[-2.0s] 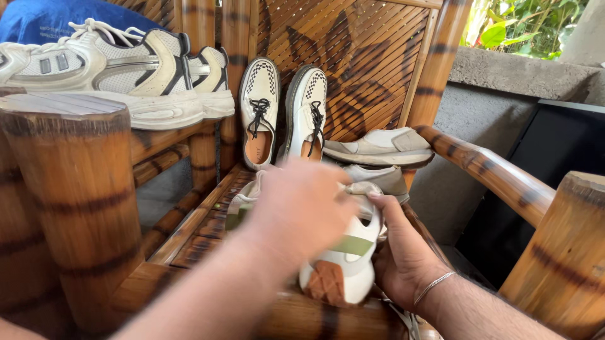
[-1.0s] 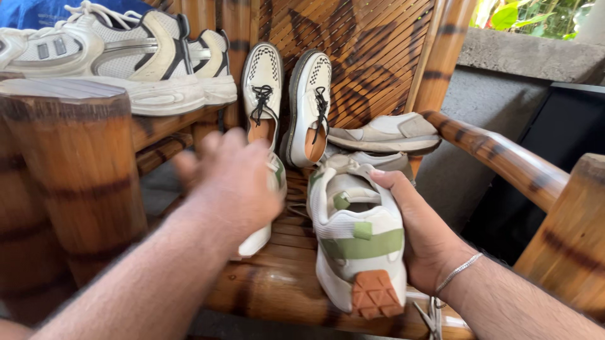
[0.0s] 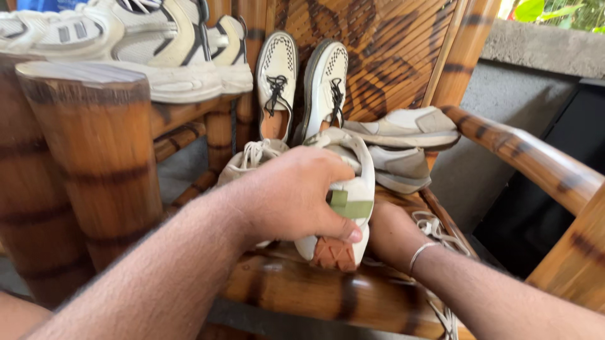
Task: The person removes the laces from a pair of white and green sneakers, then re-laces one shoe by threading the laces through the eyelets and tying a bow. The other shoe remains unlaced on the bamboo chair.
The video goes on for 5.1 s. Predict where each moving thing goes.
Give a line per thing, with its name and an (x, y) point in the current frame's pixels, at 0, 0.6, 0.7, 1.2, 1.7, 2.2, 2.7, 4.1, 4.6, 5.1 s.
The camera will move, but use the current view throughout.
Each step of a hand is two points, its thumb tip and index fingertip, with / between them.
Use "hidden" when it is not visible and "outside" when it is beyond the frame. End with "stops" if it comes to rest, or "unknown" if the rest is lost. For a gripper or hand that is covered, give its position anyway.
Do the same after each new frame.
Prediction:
white and green sneaker, unlaced: (342, 196) (353, 201) (354, 203) (356, 198) (369, 204) stops
white shoelace: (437, 241) (437, 241) (437, 241) (446, 252) (482, 205) (532, 223) (530, 216) (489, 265) (495, 253) (580, 199)
beige shoelace: hidden (411, 194) (417, 207) (417, 207) (417, 207) (417, 207) (440, 248) (440, 238) (414, 206) (434, 259)
left hand: (360, 236)/(346, 193) (361, 244)/(345, 208) (364, 244)/(348, 207) (359, 225)/(357, 181) (452, 317)/(442, 292) (423, 252)/(414, 236) (455, 217)/(446, 223) (435, 225)/(416, 203) (415, 261)/(411, 238) (442, 200)/(440, 169)
right hand: (352, 223)/(343, 216) (446, 173)/(447, 158) (427, 178)/(430, 161) (425, 221)/(429, 208) (464, 151)/(452, 164) (511, 135)/(500, 160) (483, 149)/(457, 166) (436, 264)/(444, 270) (439, 241)/(454, 258) (510, 162)/(509, 169)

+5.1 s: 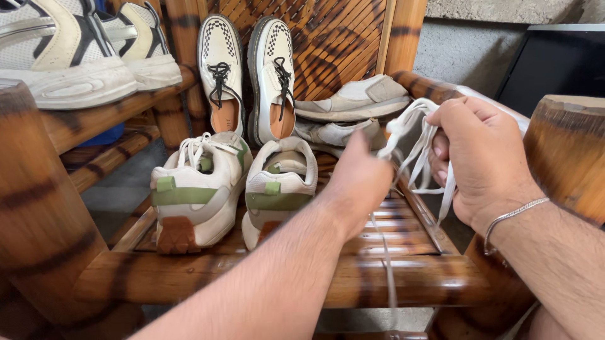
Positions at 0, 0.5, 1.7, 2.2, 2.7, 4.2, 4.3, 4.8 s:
white shoelace: (416, 142) (410, 157) (420, 172) (431, 163) (417, 229) (420, 195) (418, 195) (416, 218)
beige shoelace: (380, 227) (361, 182) (372, 190) (376, 200) (382, 219) (381, 228) (382, 226) (369, 199)
left hand: (383, 165)/(380, 135) (434, 288)/(403, 260) (368, 287)/(385, 225) (364, 212)/(358, 206) (378, 190)/(369, 183) (400, 205)/(377, 201) (403, 214)/(387, 217) (362, 162)/(359, 159)
right hand: (436, 116)/(435, 123) (420, 134)/(427, 145) (440, 132)/(438, 137) (455, 118)/(455, 129) (400, 182)/(408, 188) (406, 143)/(394, 156) (405, 144)/(395, 150) (398, 175)/(397, 188)

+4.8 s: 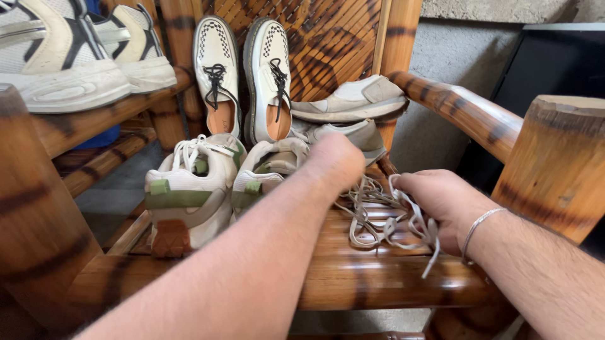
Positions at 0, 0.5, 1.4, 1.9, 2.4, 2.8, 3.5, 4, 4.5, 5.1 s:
white and green sneaker, unlaced: (265, 175) (265, 175) (265, 175) (265, 175) (265, 175) (285, 206) (288, 241) (297, 231) (270, 212) (258, 198)
white shoelace: (414, 222) (445, 177) (362, 232) (340, 247) (378, 261) (404, 236) (390, 262) (384, 256) (387, 248) (409, 255)
beige shoelace: (367, 203) (349, 202) stops
left hand: (360, 165)/(357, 162) (420, 263)/(413, 254) (354, 179)/(355, 188) (353, 174)/(338, 177) (388, 224)/(377, 217) (308, 162)/(290, 153) (352, 176)/(327, 178) (342, 186)/(323, 182) (320, 175)/(303, 169) (331, 191)/(324, 178)
right hand: (396, 179)/(395, 191) (433, 131)/(415, 131) (418, 133)/(401, 137) (389, 109)/(384, 134) (393, 145)/(384, 150) (370, 158)/(363, 169) (360, 173)/(349, 180) (359, 172)/(351, 181) (359, 171)/(353, 182) (353, 157)/(356, 169)

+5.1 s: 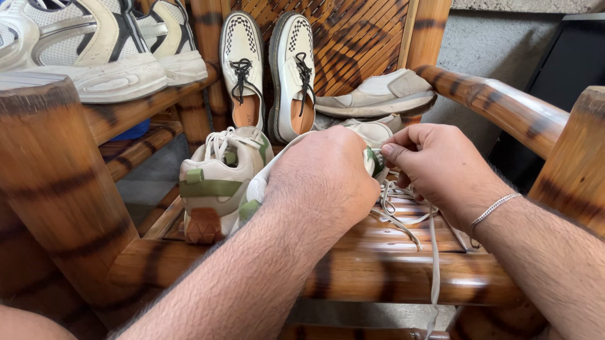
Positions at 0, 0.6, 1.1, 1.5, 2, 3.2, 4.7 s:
white and green sneaker, unlaced: (293, 179) (294, 185) (303, 196) (349, 219) (332, 217) (319, 221) (373, 212)
white shoelace: (434, 246) (437, 247) (432, 268) (421, 254) (413, 240) (406, 264) (307, 140)
left hand: (357, 178)/(349, 166) (378, 187)/(373, 182) (417, 199)/(402, 187) (381, 158)/(380, 149) (361, 158)/(366, 157) (315, 109)/(308, 131) (245, 47)/(262, 64)
right hand: (378, 147)/(381, 159) (389, 158)/(393, 164) (386, 183)/(393, 200) (390, 172)/(386, 188) (380, 158)/(378, 173) (359, 174)/(356, 196) (396, 158)/(393, 165)

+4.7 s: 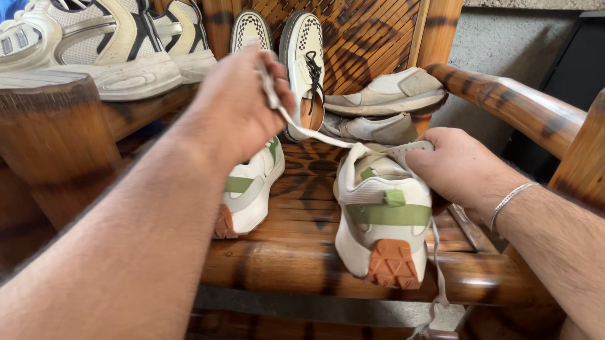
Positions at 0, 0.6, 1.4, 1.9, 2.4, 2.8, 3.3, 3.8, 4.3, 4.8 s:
white and green sneaker, unlaced: (383, 208) (389, 230) (389, 230) (389, 230) (387, 227) (365, 229) (358, 226) (362, 235) (363, 237) (367, 242)
white shoelace: (317, 137) (379, 133) (399, 146) (398, 176) (387, 178) (374, 180) (366, 177) (368, 186) stops
left hand: (257, 46)/(274, 62) (390, 52)/(396, 93) (374, 72)/(361, 102) (390, 155)/(376, 161) (350, 166)/(348, 179) (319, 171)/(334, 173) (322, 159)/(341, 153) (365, 154)/(347, 167) (366, 158)/(348, 171) (352, 166)/(350, 168)
right hand: (406, 155)/(403, 162) (396, 90)/(384, 85) (391, 90)/(389, 100) (379, 146)/(377, 143) (368, 166)/(373, 167) (364, 165)/(369, 163) (355, 157)/(359, 160) (367, 166)/(361, 168) (367, 173)/(368, 177) (358, 167)/(355, 172)

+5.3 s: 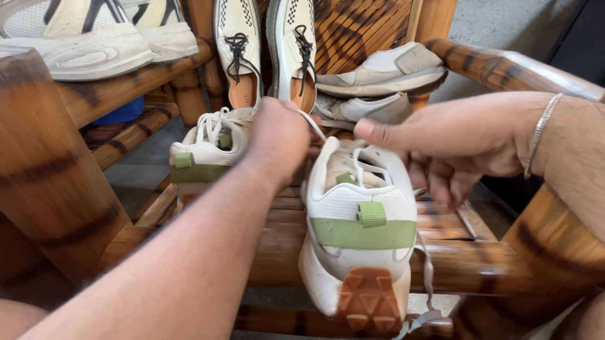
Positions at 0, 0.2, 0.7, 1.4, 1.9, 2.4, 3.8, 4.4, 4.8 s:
white and green sneaker, unlaced: (359, 227) (358, 215) (366, 179) (363, 169) (355, 176) (346, 177) (356, 186) stops
white shoelace: (317, 127) (294, 124) (304, 149) (302, 144) (303, 190) (284, 191) (369, 207) (373, 205) (377, 220)
left hand: (303, 107)/(309, 112) (265, 89)/(273, 88) (291, 113)/(302, 113) (284, 27)/(275, 56) (322, 149)/(318, 169) (304, 130)/(309, 136) (388, 30)/(414, 36) (369, 134)/(372, 146) (373, 219)/(378, 230)
right hand: (367, 132)/(413, 186) (366, 160)/(388, 202) (401, 135)/(398, 162) (391, 153)/(391, 171) (380, 119)/(400, 114) (324, 198)/(343, 173) (393, 200)/(408, 208) (403, 119)/(398, 140) (397, 149)/(395, 166)

